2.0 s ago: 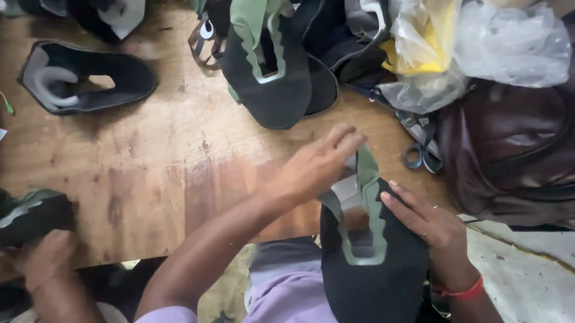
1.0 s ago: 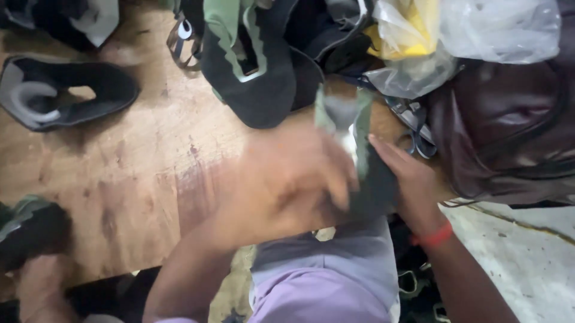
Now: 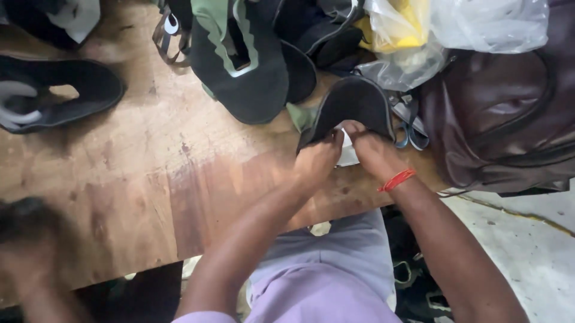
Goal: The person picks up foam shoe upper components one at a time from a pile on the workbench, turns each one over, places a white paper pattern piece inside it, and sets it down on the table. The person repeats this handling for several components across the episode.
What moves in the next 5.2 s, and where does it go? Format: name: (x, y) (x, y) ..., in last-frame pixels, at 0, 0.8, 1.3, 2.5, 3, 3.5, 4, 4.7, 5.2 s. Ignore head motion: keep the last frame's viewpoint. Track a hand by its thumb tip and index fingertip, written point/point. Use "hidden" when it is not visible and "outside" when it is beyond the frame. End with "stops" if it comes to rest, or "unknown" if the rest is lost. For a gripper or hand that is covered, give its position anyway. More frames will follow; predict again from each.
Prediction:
black and green shoe upper: (346, 112) (343, 126) (345, 98) (336, 139) (341, 135) (357, 119) (344, 138) (336, 128) (328, 157)
left hand: (329, 146)/(333, 131) (340, 172)/(334, 141) (343, 161)/(334, 136) (334, 174)/(331, 164) (347, 189)/(335, 165) (328, 155)/(332, 151) (318, 172)/(328, 163) (332, 148)/(334, 141) (310, 178)/(321, 162)
right hand: (352, 137)/(344, 127) (347, 149)/(346, 144) (344, 128)/(346, 126) (339, 151)/(335, 135) (337, 151)/(337, 148) (342, 175)/(340, 157) (344, 162)/(343, 139) (345, 164)/(342, 146) (334, 164)/(328, 151)

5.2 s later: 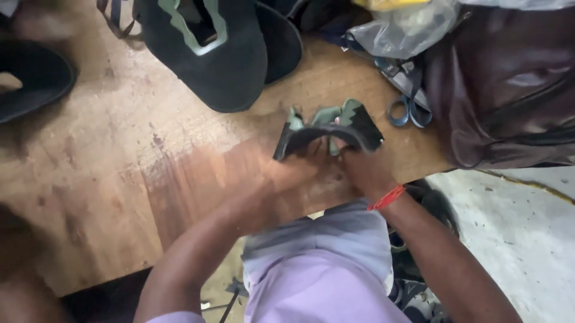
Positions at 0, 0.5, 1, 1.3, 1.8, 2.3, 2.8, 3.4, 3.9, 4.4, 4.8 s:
black and green shoe upper: (330, 132) (324, 114) (333, 130) (342, 138) (344, 124) (356, 118) (296, 112) (300, 122) (306, 118) (298, 107) (307, 127)
left hand: (310, 154)/(321, 136) (318, 151)/(321, 119) (317, 163)/(320, 148) (332, 186)/(345, 172) (323, 173)/(316, 178) (329, 159)/(330, 154) (303, 117)/(303, 110) (309, 139)/(314, 124) (312, 132)/(315, 114) (311, 108)/(313, 90) (297, 143)/(300, 128)
right hand: (337, 141)/(330, 127) (339, 149)/(331, 127) (342, 154)/(333, 130) (344, 157)/(330, 129) (354, 142)/(350, 129) (347, 134)/(343, 120) (324, 133)/(322, 119) (330, 134)/(326, 124) (347, 128)/(343, 119) (342, 136)/(334, 122) (323, 163)/(328, 136)

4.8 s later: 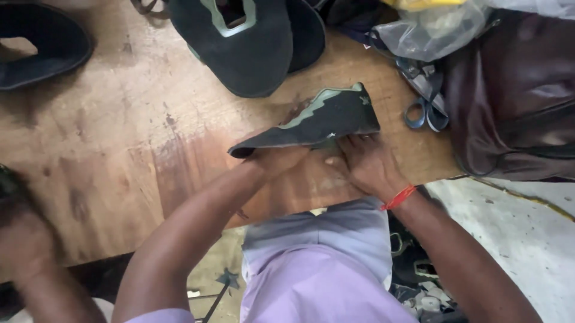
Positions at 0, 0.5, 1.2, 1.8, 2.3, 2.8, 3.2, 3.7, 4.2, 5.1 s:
black and green shoe upper: (319, 121) (315, 116) (323, 123) (325, 100) (362, 108) (365, 106) (340, 110) (342, 102) (345, 116) (347, 120)
left hand: (307, 137)/(311, 122) (309, 140)/(312, 118) (337, 175)/(337, 159) (340, 144)/(331, 107) (330, 140)/(328, 103) (315, 113)/(324, 105) (306, 113)/(310, 99) (303, 104)/(308, 92) (311, 107)/(313, 99) (312, 130)/(313, 124)
right hand: (332, 159)/(339, 132) (326, 167)/(330, 134) (332, 146)/(325, 136) (347, 151)/(340, 141) (352, 118)/(347, 96) (336, 119)/(337, 97) (328, 133)/(322, 117) (309, 112)/(313, 109) (321, 109)/(324, 104) (336, 132)/(333, 113)

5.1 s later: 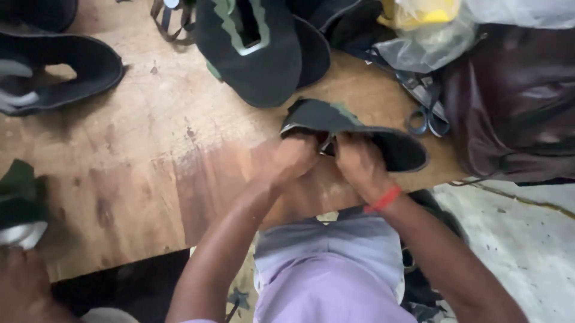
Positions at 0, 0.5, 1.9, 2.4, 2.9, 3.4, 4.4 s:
black and green shoe upper: (350, 130) (356, 125) (357, 127) (353, 126) (361, 130) (366, 137) (371, 131)
left hand: (317, 141)/(318, 135) (315, 141)/(314, 130) (316, 145)/(322, 134) (312, 146)/(317, 136) (322, 163)/(329, 152) (312, 179)/(318, 168) (340, 195)/(349, 165)
right hand: (339, 142)/(336, 124) (347, 144)/(337, 129) (340, 127)/(338, 112) (334, 125)/(331, 111) (351, 138)/(347, 124) (351, 161)/(347, 138) (364, 146)/(359, 137)

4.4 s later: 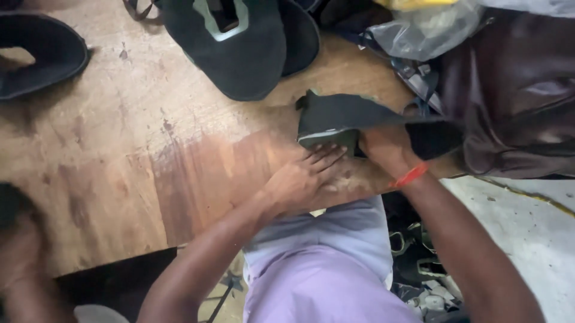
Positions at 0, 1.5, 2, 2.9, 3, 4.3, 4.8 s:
black and green shoe upper: (229, 41) (229, 41) outside (375, 189) (375, 189) (329, 109) (328, 82)
left hand: (336, 186)/(345, 156) (315, 86)/(324, 27) (196, 46)/outside (313, 128)/(313, 63) (308, 122)/(321, 72) (343, 159)/(338, 128) (322, 109)/(319, 101)
right hand: (360, 136)/(356, 127) (332, 170)/(329, 161) (339, 161)/(348, 141) (422, 174)/(427, 143) (420, 174)/(418, 146) (378, 130)/(386, 125) (355, 115)/(346, 99)

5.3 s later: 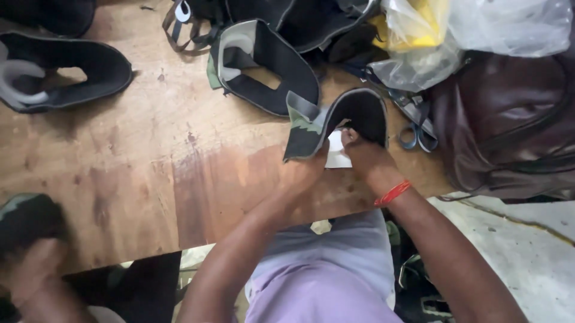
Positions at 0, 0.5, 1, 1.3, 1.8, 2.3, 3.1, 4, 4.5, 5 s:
black and green shoe upper: (334, 121) (336, 131) (338, 138) (339, 136) (339, 132) (333, 133) (349, 114) (343, 135) (361, 131) (342, 105)
left hand: (324, 142)/(323, 136) (321, 149)/(328, 135) (314, 179)/(324, 157) (324, 165)/(330, 147) (318, 166)/(327, 148) (349, 183)/(349, 153) (352, 172)/(343, 153) (340, 165)/(338, 156) (341, 140)/(340, 134) (323, 134)/(324, 130)
right hand: (347, 147)/(346, 135) (341, 155)/(345, 149) (348, 171)/(348, 155) (350, 157)/(348, 147) (342, 156)/(344, 146) (341, 160)/(343, 150) (344, 152)/(345, 144) (348, 148)/(346, 128) (344, 160)/(347, 152) (354, 162)/(348, 150)

